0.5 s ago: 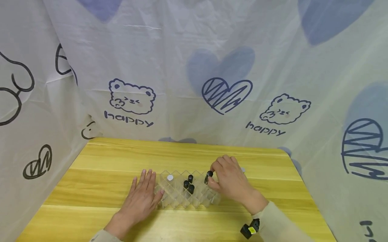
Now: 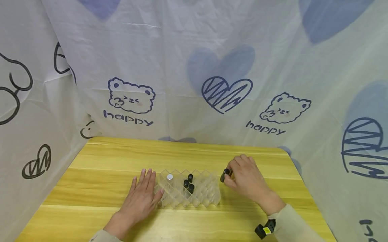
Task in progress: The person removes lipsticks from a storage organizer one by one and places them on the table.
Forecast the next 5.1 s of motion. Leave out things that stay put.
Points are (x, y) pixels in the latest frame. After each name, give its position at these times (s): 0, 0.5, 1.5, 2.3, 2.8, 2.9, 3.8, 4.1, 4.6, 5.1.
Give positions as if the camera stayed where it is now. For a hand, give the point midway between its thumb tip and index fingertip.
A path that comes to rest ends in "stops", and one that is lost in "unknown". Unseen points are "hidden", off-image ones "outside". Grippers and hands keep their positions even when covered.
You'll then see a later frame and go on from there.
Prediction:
glossy black lipstick: (225, 175) (234, 175) (248, 176) (246, 174) stops
right hand: (226, 170) (233, 170) (248, 171) (246, 169) (246, 168) (246, 168) (246, 168) (246, 166) (233, 162) (207, 172)

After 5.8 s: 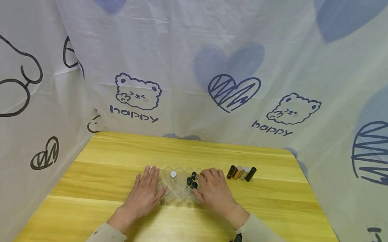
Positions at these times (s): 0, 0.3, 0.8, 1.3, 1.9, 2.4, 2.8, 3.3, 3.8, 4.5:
wide black lipstick with gold band: (194, 186) (194, 186) (194, 185) (194, 184) (194, 183) (196, 181) (202, 179) (213, 176) (229, 174) (233, 178)
right hand: (195, 181) (195, 181) (195, 180) (196, 180) (196, 179) (196, 178) (202, 174) (214, 171) (229, 169) (233, 174)

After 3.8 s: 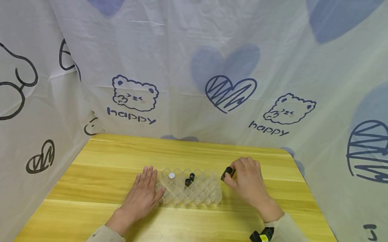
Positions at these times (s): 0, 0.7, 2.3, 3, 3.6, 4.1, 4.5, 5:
right hand: (227, 169) (230, 175) (230, 174) (215, 170) (197, 175) (193, 173) stops

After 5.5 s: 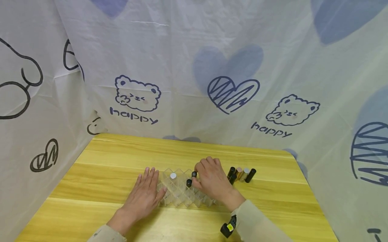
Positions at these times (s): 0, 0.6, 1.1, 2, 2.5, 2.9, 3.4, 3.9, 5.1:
slim black lipstick: (194, 175) (195, 174) (202, 175) (218, 180) (227, 182) (234, 185) (241, 184) (240, 183) (238, 181)
right hand: (195, 172) (196, 170) (203, 171) (219, 175) (228, 178) (234, 180) (241, 180) (240, 178) (238, 177)

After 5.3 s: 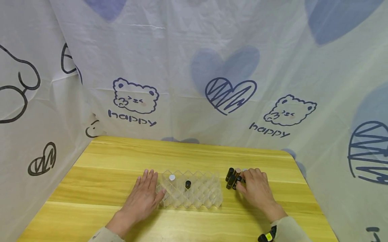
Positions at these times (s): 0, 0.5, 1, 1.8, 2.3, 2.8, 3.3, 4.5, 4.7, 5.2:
black round-capped lipstick: (188, 185) (188, 185) (188, 185) (188, 185) (188, 184) (188, 181) (187, 181) (192, 179) (194, 179) (204, 182)
right hand: (237, 177) (238, 173) (221, 172) (187, 180) (187, 180) (188, 177) (188, 178) (192, 176) (194, 176) (204, 178)

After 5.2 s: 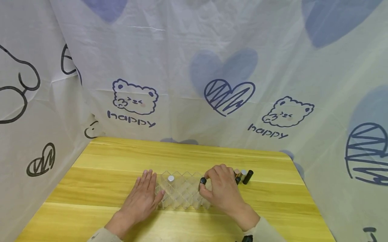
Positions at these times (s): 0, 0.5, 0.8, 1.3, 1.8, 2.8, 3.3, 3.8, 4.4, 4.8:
black round-capped lipstick: (202, 183) (213, 185) (223, 186) (238, 184) (245, 185) (243, 184) stops
right hand: (203, 179) (213, 181) (223, 181) (237, 181) (244, 181) (242, 179) (242, 178) (242, 175) (219, 170) (189, 169)

